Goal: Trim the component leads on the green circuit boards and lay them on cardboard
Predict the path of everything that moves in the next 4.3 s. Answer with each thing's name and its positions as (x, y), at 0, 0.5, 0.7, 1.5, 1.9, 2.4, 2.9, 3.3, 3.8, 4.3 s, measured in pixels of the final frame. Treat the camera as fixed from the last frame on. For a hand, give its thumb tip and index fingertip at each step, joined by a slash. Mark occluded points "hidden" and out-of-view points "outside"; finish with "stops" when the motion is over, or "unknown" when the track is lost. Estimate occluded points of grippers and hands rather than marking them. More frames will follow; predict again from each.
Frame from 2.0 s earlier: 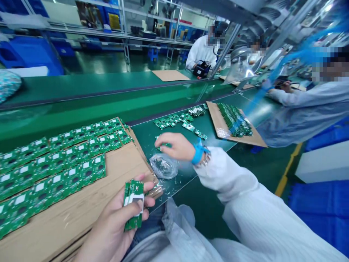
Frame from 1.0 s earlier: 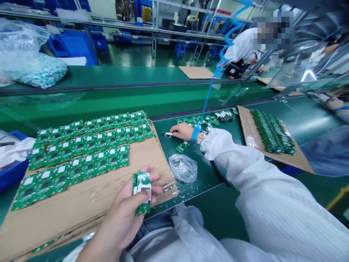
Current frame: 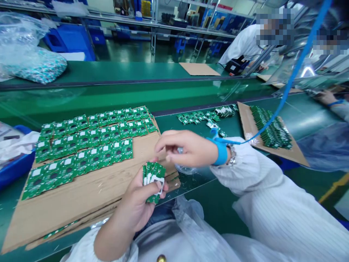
stack of green circuit boards: (153, 180) (155, 179) (153, 178) (158, 185) (154, 182) (155, 163) (151, 165) stops
green circuit board: (184, 141) (183, 140) (185, 132) (165, 189) hidden hidden hidden hidden hidden hidden
left hand: (165, 181)/(158, 163) (165, 177)/(155, 160) (165, 173)/(153, 159) (166, 180)/(165, 167) (170, 186)/(161, 164) (150, 172)/(158, 154) (147, 171)/(150, 155) (151, 171)/(151, 154) (146, 175)/(152, 156) (147, 173)/(150, 157)
right hand: (172, 152)/(158, 151) (188, 142)/(180, 137) (189, 136)/(183, 129) (171, 188)/(174, 181) (164, 177)/(164, 167) (162, 169)/(150, 146) (162, 167)/(154, 143) (162, 160)/(156, 143) (162, 162)/(156, 145) (151, 155)/(150, 160)

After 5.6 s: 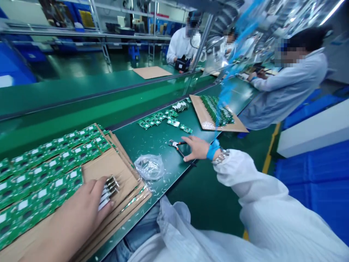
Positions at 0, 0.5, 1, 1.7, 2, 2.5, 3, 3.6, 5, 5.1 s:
stack of green circuit boards: (108, 191) (107, 196) (105, 201) (143, 198) (144, 199) (146, 198) (157, 204) (152, 209) (160, 213) (160, 213)
black and orange wire cutters: (179, 148) (191, 143) (176, 205) (164, 182) (163, 178) (164, 170) (172, 177) (172, 176) (171, 182) (170, 178)
right hand: (185, 160)/(182, 137) (184, 150)/(184, 148) (192, 248)/(163, 212) (176, 194)/(168, 171) (176, 191)/(171, 170) (179, 182)/(170, 167) (189, 188)/(179, 179) (192, 190)/(180, 169) (192, 192)/(185, 184) (190, 191)/(184, 185)

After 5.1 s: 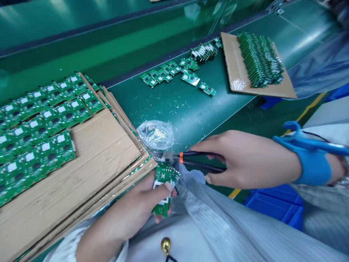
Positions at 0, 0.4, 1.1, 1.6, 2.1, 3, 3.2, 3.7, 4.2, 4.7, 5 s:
stack of green circuit boards: (165, 188) (150, 185) (151, 185) (151, 184) (159, 187) (148, 186) (149, 186) (149, 182) (149, 178) (145, 187) (147, 199)
black and orange wire cutters: (187, 159) (194, 160) (187, 160) (186, 158) (189, 160) (185, 154) (184, 153) (180, 153) (179, 152) (186, 143) (187, 158)
left hand: (173, 181)/(172, 183) (156, 191)/(154, 163) (158, 195)/(148, 163) (160, 191)/(148, 159) (164, 179)/(170, 173) (159, 193)/(148, 168) (159, 193)/(147, 168) (161, 191)/(151, 164) (156, 182)/(156, 167) (153, 198)/(143, 169) (151, 212)/(144, 176)
right hand: (204, 168)/(197, 159) (206, 169)/(194, 139) (194, 164)/(188, 138) (196, 156)/(186, 139) (209, 166)/(196, 153) (195, 158)/(189, 133) (196, 156)/(189, 132) (197, 153)/(187, 134) (193, 157)/(185, 138) (195, 155)/(187, 125) (197, 160)/(189, 134)

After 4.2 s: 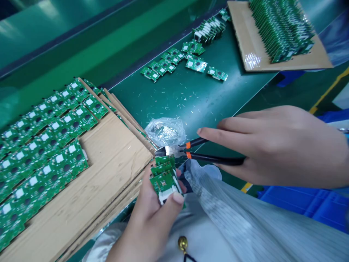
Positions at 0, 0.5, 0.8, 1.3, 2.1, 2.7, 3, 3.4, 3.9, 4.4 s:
stack of green circuit boards: (166, 182) (163, 193) (167, 206) (164, 213) (105, 219) (79, 206) (79, 204) (80, 200) (69, 202) (80, 193)
black and orange wire cutters: (194, 150) (202, 140) (206, 158) (211, 100) (198, 106) stops
green circuit board: hidden hidden hidden hidden hidden (62, 237) (93, 155) (88, 153) stops
green circuit board: hidden hidden hidden hidden hidden hidden hidden hidden (66, 199) (108, 135)
left hand: (174, 187)/(172, 169) (174, 205)/(158, 173) (173, 218)/(161, 182) (173, 223)/(159, 190) (119, 215)/(91, 196) (76, 216)/(73, 185) unknown
right hand: (213, 155)/(201, 135) (216, 154)/(203, 120) (220, 160)/(208, 131) (213, 113)/(213, 99) outside/(106, 229) (60, 250)/(76, 227) (100, 153)/(98, 153) (95, 149)/(91, 137) (28, 233)/(68, 207) (112, 134)/(112, 137)

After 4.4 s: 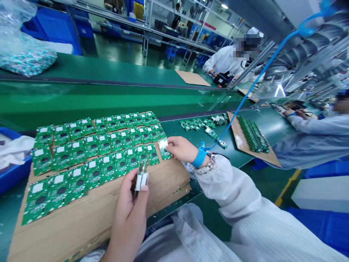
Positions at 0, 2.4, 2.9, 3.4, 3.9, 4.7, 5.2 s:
right hand: (167, 148)/(167, 151) (188, 147)/(186, 145) (213, 157)/(210, 155) (222, 147)/(216, 146) (231, 145)/(224, 144) (231, 149)/(223, 150) (231, 150)/(223, 150)

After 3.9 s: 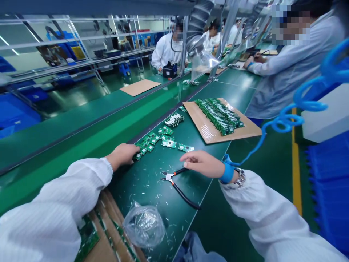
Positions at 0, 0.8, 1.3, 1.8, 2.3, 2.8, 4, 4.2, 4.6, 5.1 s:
bunch of green circuit boards: (145, 146) (146, 146) (143, 153) (148, 146) (153, 139) (151, 142) (141, 160) (152, 162) (159, 168) (148, 158)
left hand: (135, 161)/(136, 155) (141, 154)/(141, 150) (139, 161)/(139, 156) (146, 153)/(145, 150) (149, 144)/(149, 140) (148, 148)/(148, 144) (133, 166)/(137, 165) (146, 165)/(152, 165) (157, 165)/(164, 169) (148, 165)/(145, 161)
right hand: (183, 165)/(180, 163) (187, 171)/(183, 170) (187, 172)/(183, 171) (187, 173)/(183, 172) (190, 160)/(190, 164) (196, 155)/(195, 160) (180, 163)/(177, 160) (172, 153)/(170, 153) (190, 155)/(189, 159) (169, 161)/(166, 160)

